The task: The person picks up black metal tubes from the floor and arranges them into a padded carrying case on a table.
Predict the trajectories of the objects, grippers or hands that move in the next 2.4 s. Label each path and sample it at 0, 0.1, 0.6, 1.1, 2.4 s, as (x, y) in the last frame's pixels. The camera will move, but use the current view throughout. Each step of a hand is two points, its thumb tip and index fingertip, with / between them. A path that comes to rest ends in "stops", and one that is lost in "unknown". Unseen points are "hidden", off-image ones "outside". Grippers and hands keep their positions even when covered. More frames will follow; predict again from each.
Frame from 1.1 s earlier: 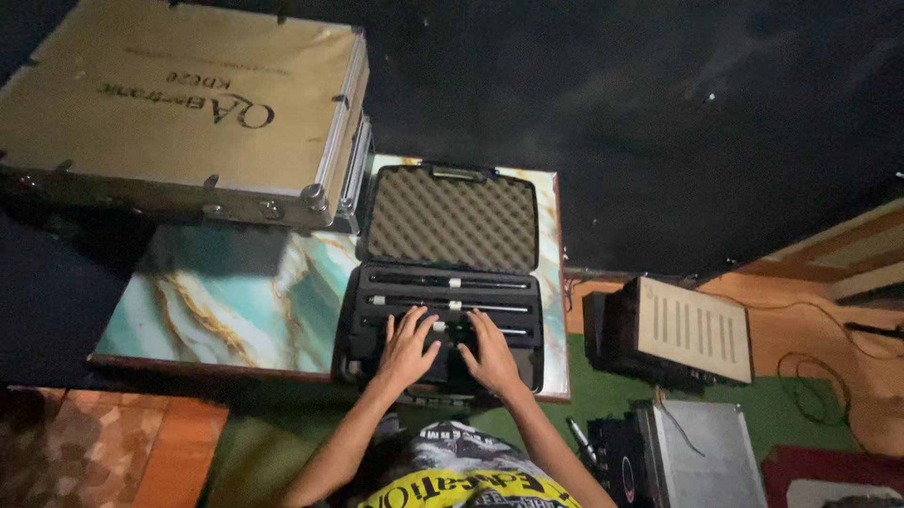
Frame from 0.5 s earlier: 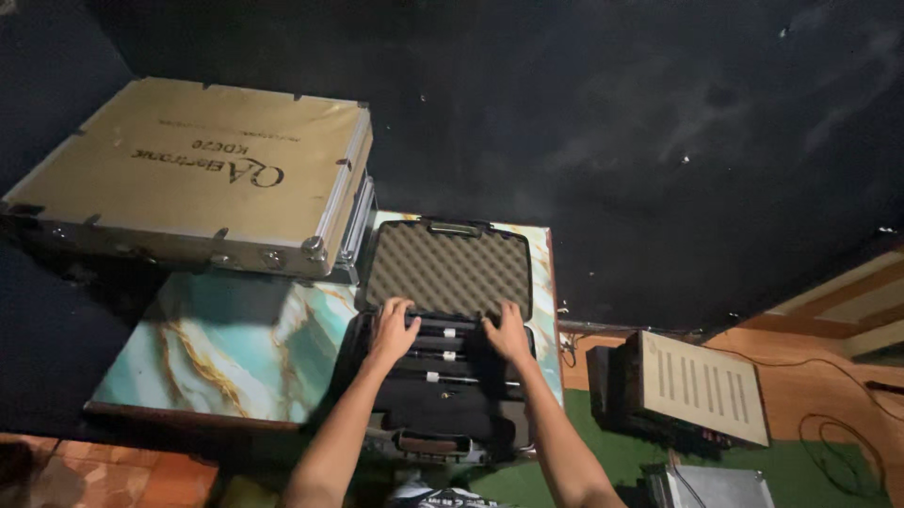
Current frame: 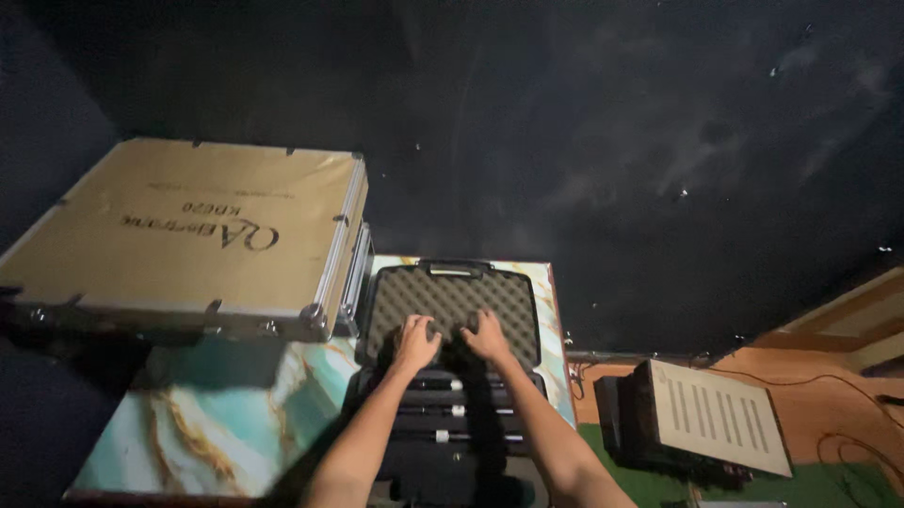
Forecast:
black foam-lined carrying case lid: (451, 312) (451, 312) (451, 312) (456, 317) (467, 289)
left hand: (440, 334)/(431, 318) (445, 327)/(437, 311) (452, 315)/(448, 289) (449, 307)/(450, 277) (453, 287)/(450, 266)
right hand: (459, 327)/(480, 302) (451, 324)/(469, 298) (451, 312)/(458, 278) (451, 296)/(454, 275) (458, 285)/(462, 264)

